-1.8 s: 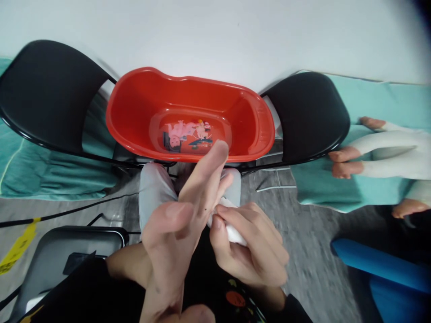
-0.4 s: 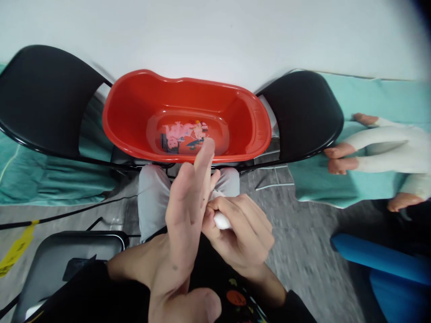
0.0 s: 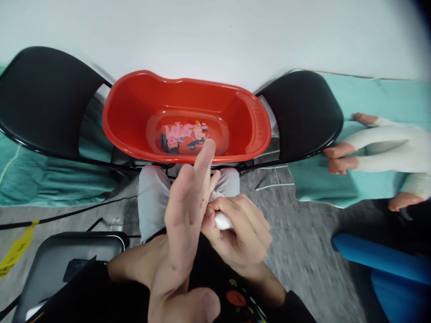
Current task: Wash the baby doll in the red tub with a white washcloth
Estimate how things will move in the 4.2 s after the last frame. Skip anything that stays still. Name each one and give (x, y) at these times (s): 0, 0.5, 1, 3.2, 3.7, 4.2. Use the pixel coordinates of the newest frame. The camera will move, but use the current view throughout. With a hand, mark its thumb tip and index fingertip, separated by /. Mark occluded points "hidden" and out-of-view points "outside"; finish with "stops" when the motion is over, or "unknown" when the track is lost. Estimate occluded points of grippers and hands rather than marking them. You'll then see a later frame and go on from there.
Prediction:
baby doll with white body: hidden hidden hidden outside outside (303, 90)
white washcloth: (222, 219) (224, 220) (225, 221) hidden outside (332, 124)

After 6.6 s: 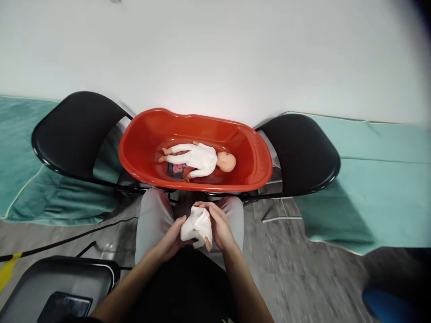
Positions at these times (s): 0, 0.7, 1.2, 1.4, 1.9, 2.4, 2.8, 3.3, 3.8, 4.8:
white washcloth: (197, 227) (192, 214) (185, 224) (181, 237) (171, 246) (187, 252) (188, 251) (188, 258) (187, 260) (185, 249)
left hand: (191, 215)/(199, 221) (186, 211)/(189, 210) (177, 223)/(181, 223) (175, 228)/(182, 222) (168, 240)/(176, 226) (182, 242)/(192, 229) (183, 241)/(191, 230) (187, 248)/(192, 239) (179, 250)/(183, 240) (175, 232)/(178, 222)
right hand: (209, 205)/(203, 207) (202, 208)/(198, 201) (195, 222)/(192, 210) (195, 233)/(188, 218) (186, 232)/(188, 225) (204, 233)/(205, 231) (207, 225)/(206, 225) (209, 227)/(207, 228) (210, 235)/(211, 229) (187, 241)/(187, 226)

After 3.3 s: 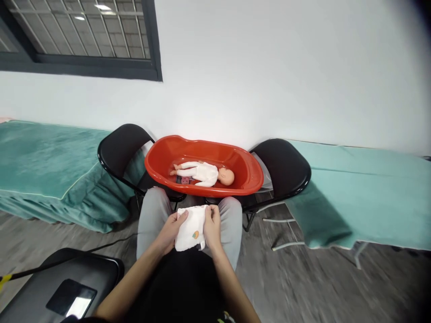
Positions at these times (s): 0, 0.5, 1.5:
left hand: (191, 211)/(195, 214) (186, 208)/(188, 213) (183, 206)/(185, 205)
right hand: (208, 207)/(206, 210) (208, 207)/(209, 208) (191, 213)/(191, 209)

